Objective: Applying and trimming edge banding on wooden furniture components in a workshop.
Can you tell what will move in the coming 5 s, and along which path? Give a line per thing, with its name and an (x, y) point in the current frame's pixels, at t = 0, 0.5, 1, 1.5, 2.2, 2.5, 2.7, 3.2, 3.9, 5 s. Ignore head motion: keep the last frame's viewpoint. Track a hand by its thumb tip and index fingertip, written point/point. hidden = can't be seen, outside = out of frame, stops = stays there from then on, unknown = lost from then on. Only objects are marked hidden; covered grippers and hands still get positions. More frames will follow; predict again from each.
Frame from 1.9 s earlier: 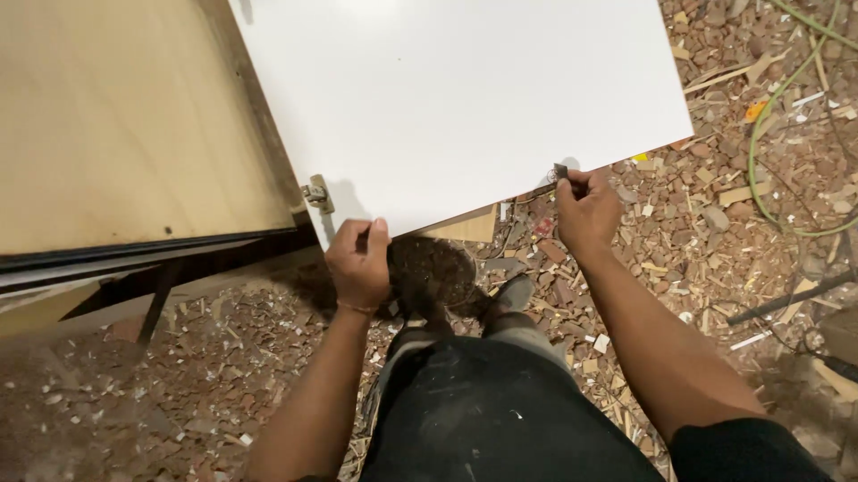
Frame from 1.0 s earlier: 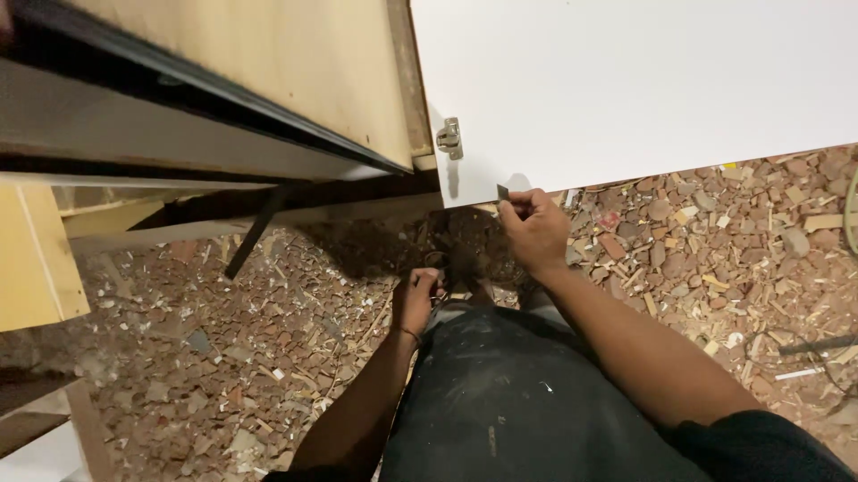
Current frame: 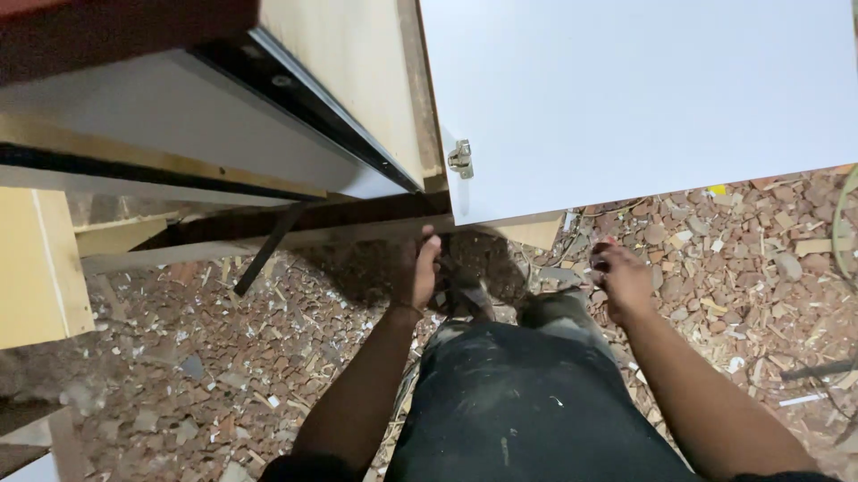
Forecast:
white cabinet door with hinges and red-brown edging: (637, 80) (647, 98) (608, 117) (651, 130) (669, 112) (645, 124) (630, 138) (630, 131) (624, 141) (683, 132)
small metal trimming blade: (598, 265) (682, 250) (692, 242) (644, 303) (711, 289) (699, 293) (715, 286) (744, 271) (789, 246) (813, 282)
wide pale plywood offcut: (531, 230) (531, 230) (531, 230) (447, 216) (563, 271) stops
left hand: (433, 241)/(432, 232) (464, 229)/(472, 242) (507, 305)/(503, 312) (464, 247)/(474, 252) (428, 128)/(391, 123) (411, 140)/(394, 132) (403, 186)/(382, 179) (440, 263)/(427, 269) (429, 251)/(408, 247) (509, 220)/(483, 198)
right hand: (607, 252)/(594, 250) (701, 230)/(693, 229) (709, 215)/(700, 220) (655, 270)/(646, 288) (706, 256)/(697, 268) (694, 261)/(686, 268) (703, 254)/(702, 251) (731, 206)/(741, 185) (792, 255)/(789, 236) (809, 292)/(818, 283)

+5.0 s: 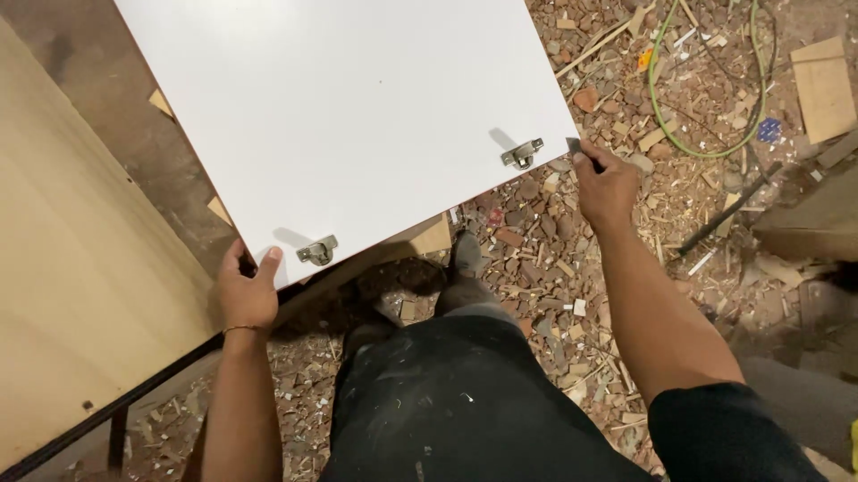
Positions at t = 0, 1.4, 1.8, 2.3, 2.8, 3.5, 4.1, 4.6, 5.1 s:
white cabinet door with hinges and red-brown edging: (355, 87) (376, 82) (372, 80) (380, 83) (385, 92) (366, 94) (383, 101) (386, 112) (387, 112)
small metal trimming blade: (576, 149) (519, 172) (520, 170) (494, 185) (491, 189) (447, 184) (358, 246) (353, 250) (342, 255)
left hand: (276, 251)/(245, 241) (298, 241)/(262, 223) (299, 241)/(262, 223) (300, 241)/(264, 222) (299, 244)/(268, 224) (288, 244)/(247, 228) (286, 243)/(246, 228) (278, 243)/(248, 227) (265, 243)/(251, 220)
right hand: (577, 160)/(582, 146) (522, 182)/(518, 172) (520, 181)/(516, 171) (505, 192)/(502, 182) (494, 200)/(494, 190) (450, 195)/(450, 184) (364, 251)/(365, 235) (354, 260)/(356, 243) (348, 263)/(347, 247)

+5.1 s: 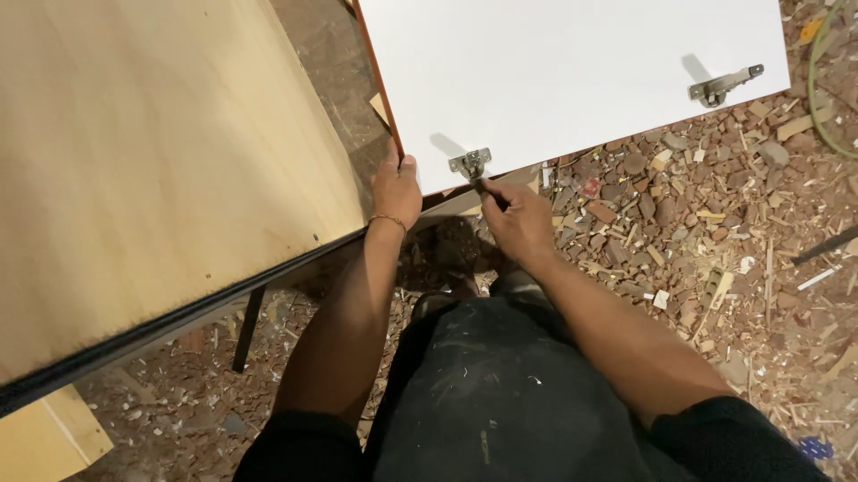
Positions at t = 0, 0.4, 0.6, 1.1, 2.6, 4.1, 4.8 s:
white cabinet door with hinges and red-brown edging: (576, 56) (585, 53) (581, 53) (587, 53) (586, 74) (524, 43) (539, 86)
small metal trimming blade: (484, 186) (491, 182) (494, 178) (472, 186) (557, 260) (780, 259) (798, 26)
left hand: (408, 156)/(395, 133) (410, 154)/(394, 133) (407, 151)/(392, 128) (410, 152)/(396, 129) (436, 194)/(415, 174) (618, 221)/(616, 218) (551, 219)/(541, 248)
right hand: (489, 195)/(489, 180) (495, 190)/(490, 179) (498, 186)/(498, 171) (474, 193)/(476, 183) (560, 268)/(556, 254) (784, 255)/(769, 254) (793, 37)/(785, 19)

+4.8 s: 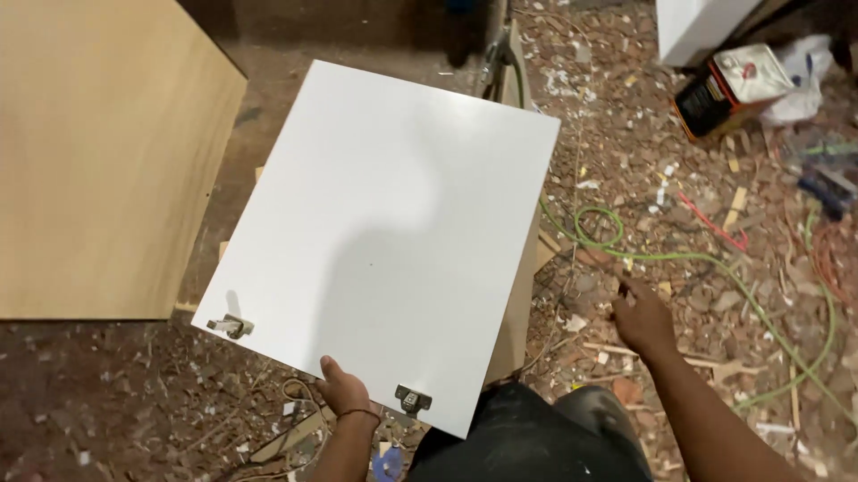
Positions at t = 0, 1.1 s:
white cabinet door with hinges and red-brown edging: (389, 234) (327, 216)
small metal trimming blade: (623, 288) (517, 53)
left hand: (321, 357)/(322, 377) (192, 444)/(249, 440)
right hand: (614, 295)/(619, 275) (493, 76)/(517, 104)

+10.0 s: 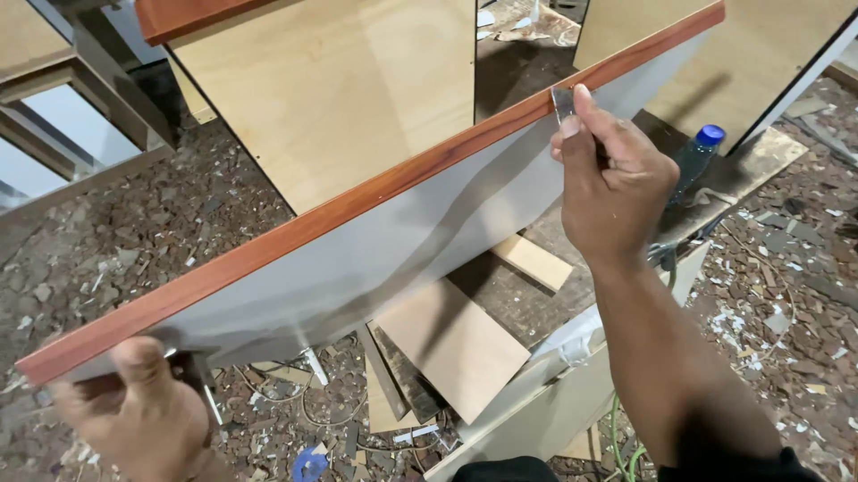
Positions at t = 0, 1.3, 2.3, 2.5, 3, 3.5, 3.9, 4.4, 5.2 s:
white cabinet door with hinges and red-brown edging: (402, 248) (411, 235) (430, 190) (410, 198) (396, 209) (394, 215) (387, 222) (389, 208) (313, 265)
small metal trimming blade: (564, 107) (587, 81) (289, 204) (248, 219) (145, 266) (190, 250) (144, 265) (189, 283) (215, 224)
left hand: (124, 350)/(117, 350) (232, 315)/(157, 303) (244, 288)/(180, 273) (248, 290)/(181, 263) (255, 299)/(201, 257) (267, 284)/(214, 249) stops
right hand: (571, 120)/(574, 94) (595, 95)/(600, 64) (300, 223)/(295, 183) (263, 242)/(258, 200) (169, 285)/(156, 242) (208, 277)/(203, 230) (175, 279)/(145, 238) (211, 306)/(179, 266) (236, 239)/(226, 218)

